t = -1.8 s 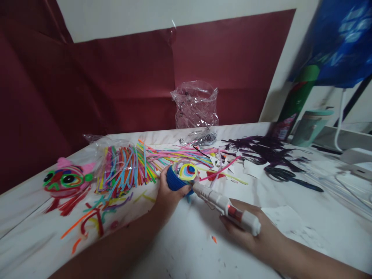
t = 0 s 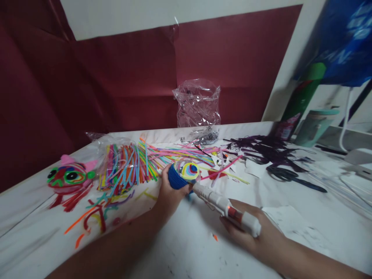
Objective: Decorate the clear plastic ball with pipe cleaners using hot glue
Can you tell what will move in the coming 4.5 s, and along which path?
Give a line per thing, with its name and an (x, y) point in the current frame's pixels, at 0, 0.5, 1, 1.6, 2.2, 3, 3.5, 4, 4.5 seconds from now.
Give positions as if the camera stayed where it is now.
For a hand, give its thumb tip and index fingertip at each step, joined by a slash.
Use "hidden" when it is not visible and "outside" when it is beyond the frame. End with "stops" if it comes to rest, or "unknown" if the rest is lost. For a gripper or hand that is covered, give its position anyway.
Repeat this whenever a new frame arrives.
clear plastic ball with blue wrapping and colorful eyes: (184, 176) (184, 176) (182, 176) (183, 176) (182, 176) (182, 176) (184, 176) (183, 176) (177, 171)
white hot glue gun: (226, 207) (226, 207) (228, 204) (227, 204) (229, 202) (229, 202) (225, 206) (226, 205) (268, 173)
left hand: (193, 184)/(173, 165) (194, 185)/(174, 165) (189, 183)/(172, 165) (189, 182)/(172, 165) (189, 182)/(172, 165) (189, 181)/(171, 165) (193, 184)/(173, 165) (192, 184)/(172, 166) (181, 173)/(166, 163)
right hand: (224, 217)/(233, 228) (224, 217)/(233, 227) (225, 215)/(235, 225) (224, 216)/(234, 225) (224, 212)/(234, 222) (224, 212)/(234, 222) (223, 217)/(235, 229) (224, 217)/(235, 227) (249, 182)/(249, 185)

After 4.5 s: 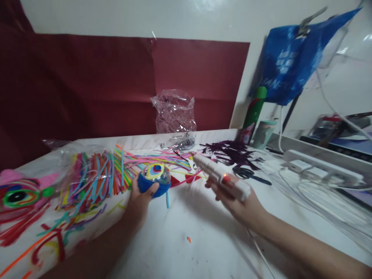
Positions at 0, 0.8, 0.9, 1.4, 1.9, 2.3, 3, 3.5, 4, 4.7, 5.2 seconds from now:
clear plastic ball with blue wrapping and colorful eyes: (154, 180) (148, 177) (149, 178) (152, 181) (166, 188) (166, 189) (167, 189) (168, 189) (170, 189) stops
white hot glue gun: (222, 177) (230, 189) (231, 190) (238, 194) stops
dark pink pipe cleaner: (196, 174) (196, 174) (196, 174) (184, 178) (189, 196) (188, 196) (190, 197) (190, 195) (192, 192) (195, 192) (192, 192)
left hand: (158, 182)/(144, 172) (149, 176)/(141, 170) (150, 178)/(141, 171) (156, 186)/(141, 174) (172, 197)/(152, 175) (173, 199)/(154, 176) (173, 198)/(155, 176) (171, 196)/(157, 177) (171, 196)/(159, 176) (175, 201)/(160, 177) (167, 195)/(161, 177)
right hand: (214, 185)/(214, 188) (226, 183)/(223, 184) (204, 184)/(201, 188) (192, 177)/(189, 182) (182, 195)/(179, 199) (183, 195)/(181, 200) (184, 195)/(184, 203) (183, 195)/(186, 201) (184, 193)/(188, 198) stops

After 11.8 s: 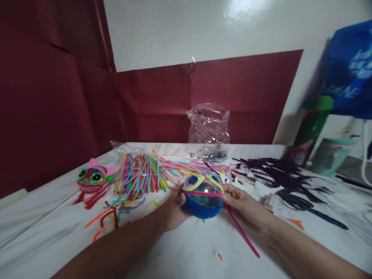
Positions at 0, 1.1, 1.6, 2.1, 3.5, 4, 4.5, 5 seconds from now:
clear plastic ball with blue wrapping and colorful eyes: (203, 195) (204, 194) (205, 187) (204, 193) (198, 192) (200, 192) (200, 197) (202, 199)
white hot glue gun: (273, 205) (273, 205) (273, 205) (273, 205) (273, 205) (273, 205) (281, 214) (295, 255)
dark pink pipe cleaner: (224, 200) (225, 199) (232, 198) (215, 200) (217, 224) (232, 221) (234, 229) (237, 236)
left hand: (184, 195)/(199, 182) (183, 193)/(196, 181) (187, 183)/(190, 175) (193, 195)/(196, 176) (195, 191)/(195, 175) (191, 193)/(194, 174) (195, 199)/(193, 177) (196, 202)/(197, 180)
right hand: (222, 194)/(221, 196) (222, 194)/(221, 194) (224, 187)/(226, 189) (215, 199)/(226, 198) (215, 216)/(219, 220) (261, 166)/(271, 175) (298, 233)/(295, 231) (289, 263)/(280, 255)

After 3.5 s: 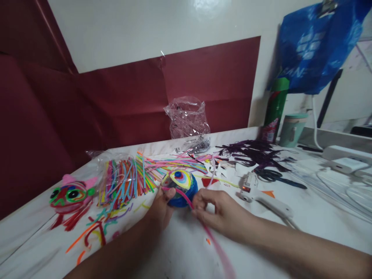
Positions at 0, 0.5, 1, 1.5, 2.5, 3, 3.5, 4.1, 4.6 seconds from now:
clear plastic ball with blue wrapping and colorful eyes: (180, 188) (181, 188) (183, 192) (184, 194) stops
white hot glue gun: (263, 198) (263, 198) (255, 190) (264, 225) (237, 231) (235, 229) (238, 229) stops
dark pink pipe cleaner: (198, 215) (212, 209) (216, 215) (218, 221) (195, 201) (195, 201) (197, 202) stops
left hand: (175, 188)/(177, 172) (171, 191)/(175, 171) (176, 196)/(176, 174) (177, 198)/(179, 176) (186, 201)/(178, 179) (185, 199)/(177, 178) stops
right hand: (194, 208)/(199, 211) (226, 153)/(235, 160) (269, 204)/(267, 202) (260, 233)/(252, 228) (241, 239)/(232, 236) (239, 239)/(237, 239) (244, 238)/(244, 242) (245, 242)/(247, 244) (245, 239)/(245, 243)

